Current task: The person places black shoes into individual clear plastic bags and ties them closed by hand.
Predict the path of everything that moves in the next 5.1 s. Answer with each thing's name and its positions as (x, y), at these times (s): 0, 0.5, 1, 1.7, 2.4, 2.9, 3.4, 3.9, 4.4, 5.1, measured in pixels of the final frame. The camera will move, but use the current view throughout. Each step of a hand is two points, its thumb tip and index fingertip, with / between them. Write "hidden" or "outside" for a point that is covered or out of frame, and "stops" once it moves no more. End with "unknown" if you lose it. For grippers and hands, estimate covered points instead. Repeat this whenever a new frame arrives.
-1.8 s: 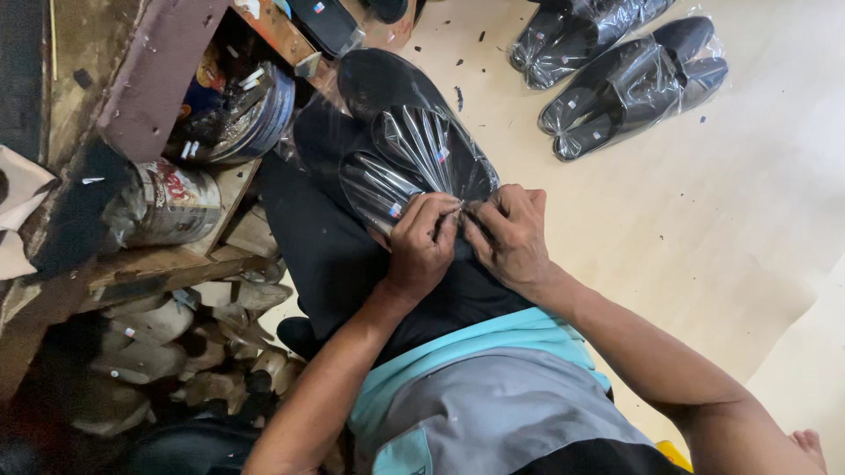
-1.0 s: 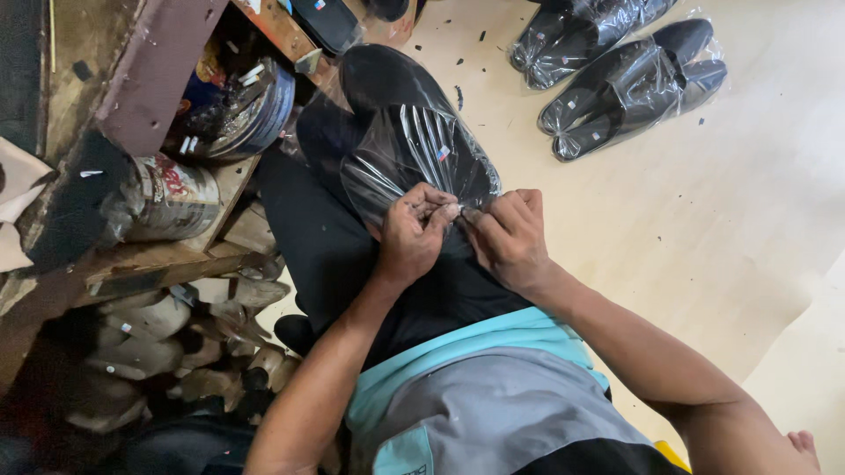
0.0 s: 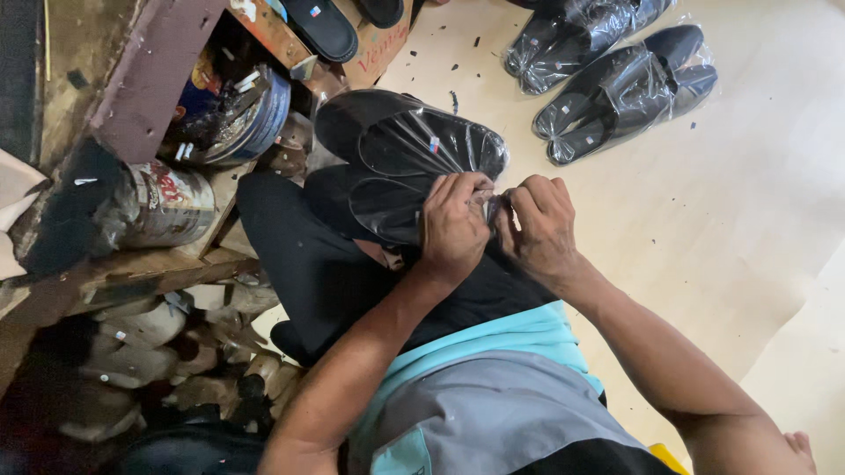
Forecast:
bagged pair of black slippers: (403, 169) (404, 168) (440, 162) (518, 105) (495, 6) stops
black slipper: (380, 11) (380, 11) (380, 11) (380, 11) (380, 11) outside outside (297, 333) (287, 195) (390, 190)
black slipper: (317, 24) (317, 24) (317, 24) (317, 24) (317, 24) outside outside outside outside (193, 430)
left hand: (484, 185)/(490, 188) (458, 180)/(459, 183) (401, 221)/(399, 221) unknown
right hand: (503, 199)/(510, 206) (499, 194)/(508, 200) (529, 153)/(524, 159) (527, 115)/(535, 113) outside outside outside (347, 259)/(320, 238) (296, 255)/(304, 261) (342, 187)/(345, 188)

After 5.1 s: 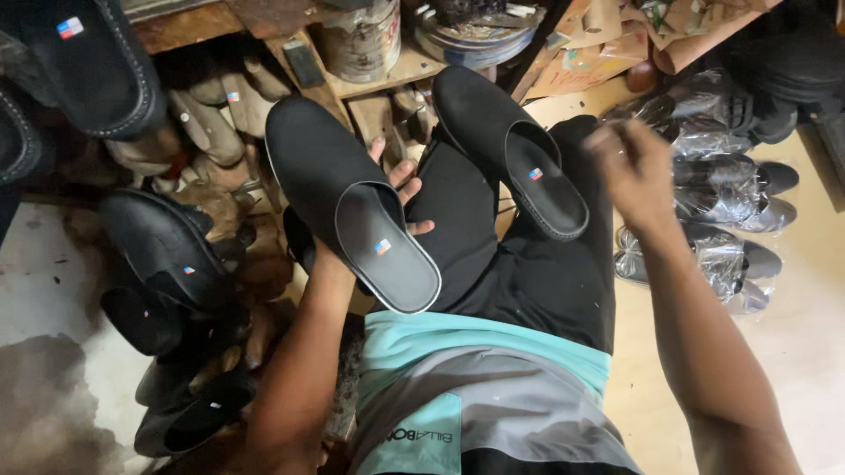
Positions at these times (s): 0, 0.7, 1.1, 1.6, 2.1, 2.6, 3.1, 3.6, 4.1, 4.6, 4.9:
black slipper: (351, 201) (403, 198) (506, 262) (519, 268) stops
clear plastic bag: hidden hidden hidden hidden outside outside (589, 116) (606, 197) (578, 170) (554, 188) (606, 184)
left hand: (345, 158)/(379, 136) (316, 170)/(378, 136) (349, 186)/(352, 162) (618, 1)/outside outside outside outside (444, 208)/(499, 105) (468, 173)/(483, 171) (437, 99)/(448, 113) (516, 189)/(507, 165)
right hand: (598, 130)/(594, 134) (557, 221)/(557, 200) (583, 290)/(565, 261) outside unknown

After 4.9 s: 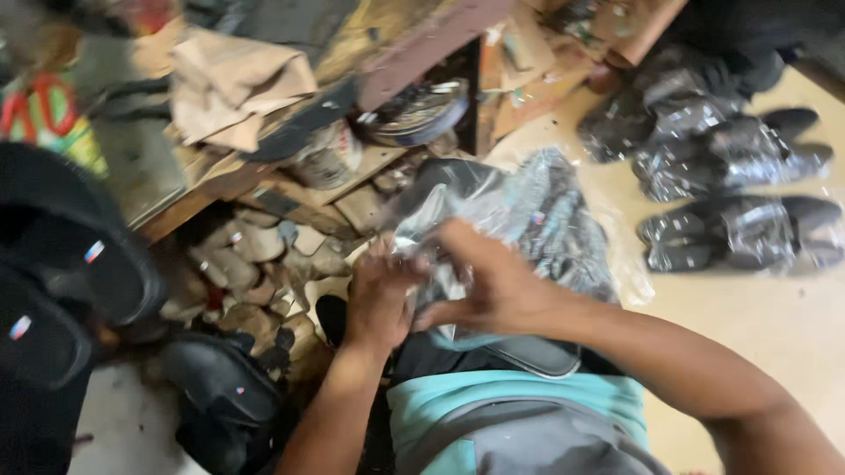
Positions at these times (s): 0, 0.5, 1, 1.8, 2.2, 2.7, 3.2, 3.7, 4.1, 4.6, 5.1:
black slipper: (515, 211) (515, 211) (518, 209) (592, 243) (560, 186) (569, 193) (593, 179) (576, 192) (570, 171) (592, 167) (609, 165)
black slipper: (518, 351) (518, 351) (518, 351) (518, 351) (518, 351) (518, 351) (518, 351) (518, 351) (518, 351) (518, 351) (522, 300)
clear plastic bag: (515, 231) (409, 204) (418, 232) (551, 115) (559, 185) (585, 206) (565, 180) (554, 184) (554, 170) (570, 169) (602, 147)
left hand: (444, 256)/(432, 238) (368, 318)/(390, 286) (366, 288)/(341, 234) (520, 172)/(546, 76) (564, 291)/(600, 247) (589, 317)/(578, 317) (506, 161)/(500, 166) (574, 292)/(579, 277) (551, 236)/(566, 235) (531, 172)/(551, 162) (575, 110)/(590, 101)
right hand: (417, 328)/(421, 255) (500, 207)/(515, 207) (545, 262)/(543, 213) (653, 312)/(627, 274) (565, 246)/(573, 239) (559, 259)/(598, 222) (576, 277)/(611, 232) (565, 275)/(596, 236) (573, 257)/(605, 222) (618, 254)/(618, 235) (528, 361)/(515, 313)

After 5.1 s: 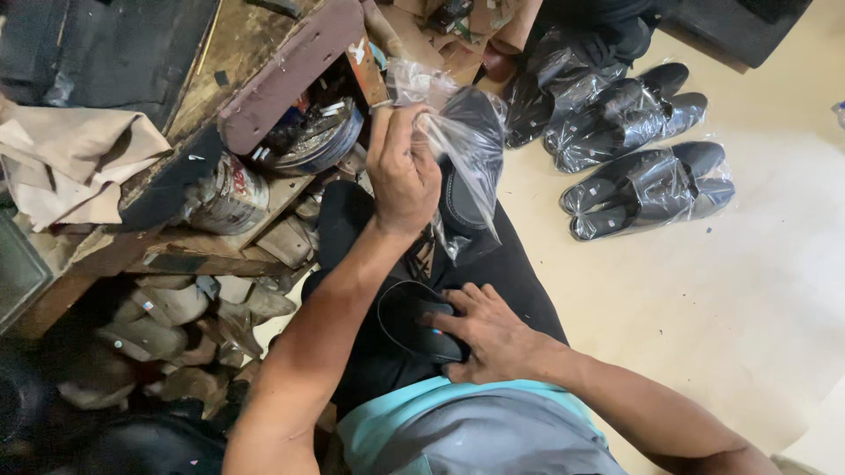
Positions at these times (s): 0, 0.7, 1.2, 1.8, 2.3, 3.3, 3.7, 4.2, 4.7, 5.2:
black slipper: (470, 165) (482, 127) (512, 159) (507, 163) (494, 166) (483, 225) (414, 222) (406, 219) (388, 220) (375, 219)
black slipper: (407, 317) (531, 261) (463, 162) (441, 163) (431, 174) (413, 178) (330, 212) (314, 222) (290, 232) (278, 237)
clear plastic bag: (452, 152) (455, 110) (477, 169) (474, 173) (459, 180) (448, 201) (377, 219) (369, 223) (352, 229) (347, 227)
left hand: (413, 123)/(431, 110) (482, 147)/(488, 136) (483, 244)/(486, 230) (445, 256)/(452, 238) (440, 245)/(431, 229) (369, 241)/(382, 247) (326, 319)/(335, 323) (341, 333)/(347, 355) (325, 353)/(322, 356) (351, 299)/(354, 313)
right hand: (449, 366)/(427, 322) (576, 321)/(543, 306) (465, 247)/(471, 232) (446, 249)/(453, 206) (498, 214)/(483, 197) (375, 216)/(394, 221) (334, 315)/(335, 303) (323, 321)/(325, 316) (322, 320)/(331, 321) (359, 310)/(359, 305)

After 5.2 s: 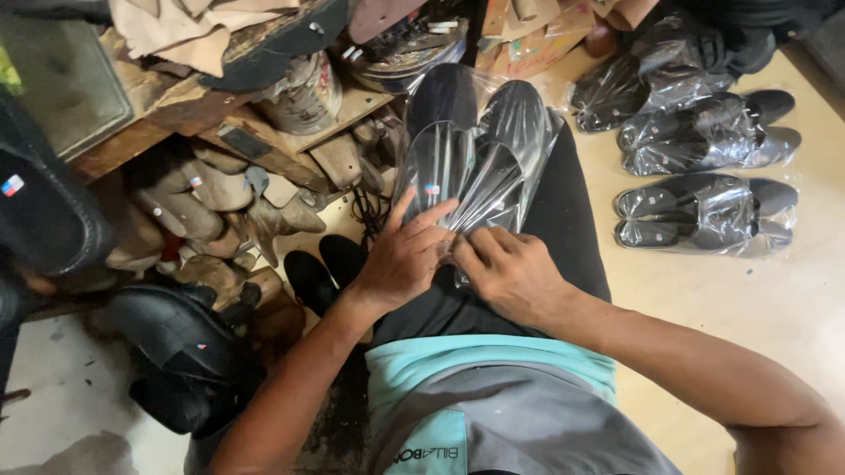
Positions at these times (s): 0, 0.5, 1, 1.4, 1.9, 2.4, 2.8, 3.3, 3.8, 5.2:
black slipper: (504, 161) (504, 163) (502, 159) (496, 170) (494, 171) (493, 170) (495, 167) (496, 166) (495, 169) (529, 166)
black slipper: (436, 148) (434, 147) (435, 144) (428, 153) (427, 153) (427, 151) (427, 152) (429, 151) (430, 149) (484, 213)
clear plastic bag: (470, 161) (469, 160) (465, 158) (459, 165) (458, 165) (459, 163) (459, 162) (461, 161) (462, 160) (502, 191)
left hand: (448, 239)/(443, 254) (455, 237)/(450, 245) (428, 246)/(426, 249) (419, 275)/(415, 293) (419, 253)/(407, 264) (427, 255)/(433, 261) (433, 265)/(435, 272) (431, 250)/(431, 259) (434, 220)/(426, 235) (628, 228)/(637, 235)
right hand: (465, 252)/(460, 247) (463, 278)/(478, 298) (461, 261)/(469, 293) (430, 307)/(433, 310) (411, 326)/(420, 305) (433, 313)/(446, 306) (439, 280)/(454, 231) (451, 285)/(465, 295) (461, 299)/(473, 296) (609, 303)/(611, 287)

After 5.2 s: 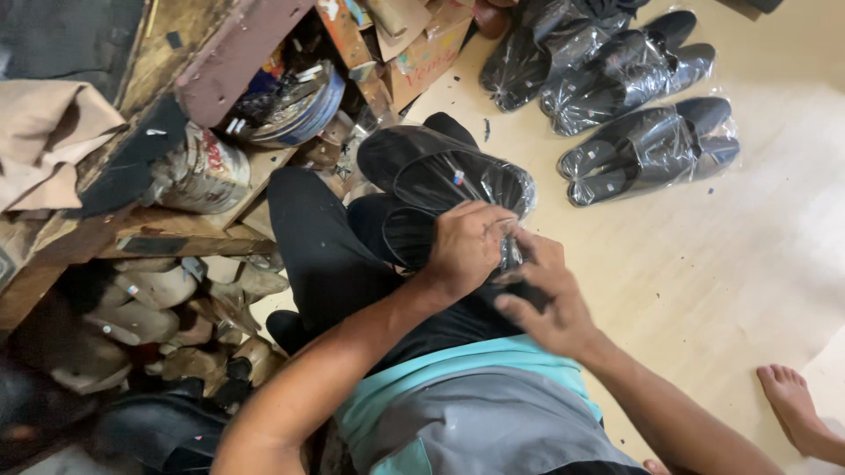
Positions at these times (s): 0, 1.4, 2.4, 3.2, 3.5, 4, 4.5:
black slipper: (442, 172) (432, 176) (533, 190) (596, 119) (596, 119) hidden hidden
black slipper: (409, 231) (409, 241) (468, 176) (571, 90) (571, 90) hidden hidden
clear plastic bag: (436, 198) (429, 207) (497, 185) (576, 106) stops
left hand: (505, 218)/(516, 222) (484, 208)/(486, 217) (479, 218)/(464, 197) (344, 257)/(331, 250) (350, 250)/(347, 236) (211, 350)/(207, 344) outside
right hand: (494, 302)/(497, 283) (525, 233)/(534, 239) (554, 247)/(558, 218) (558, 153)/(575, 159) (524, 183)/(529, 189) (561, 246)/(567, 252) (546, 201)/(551, 201)

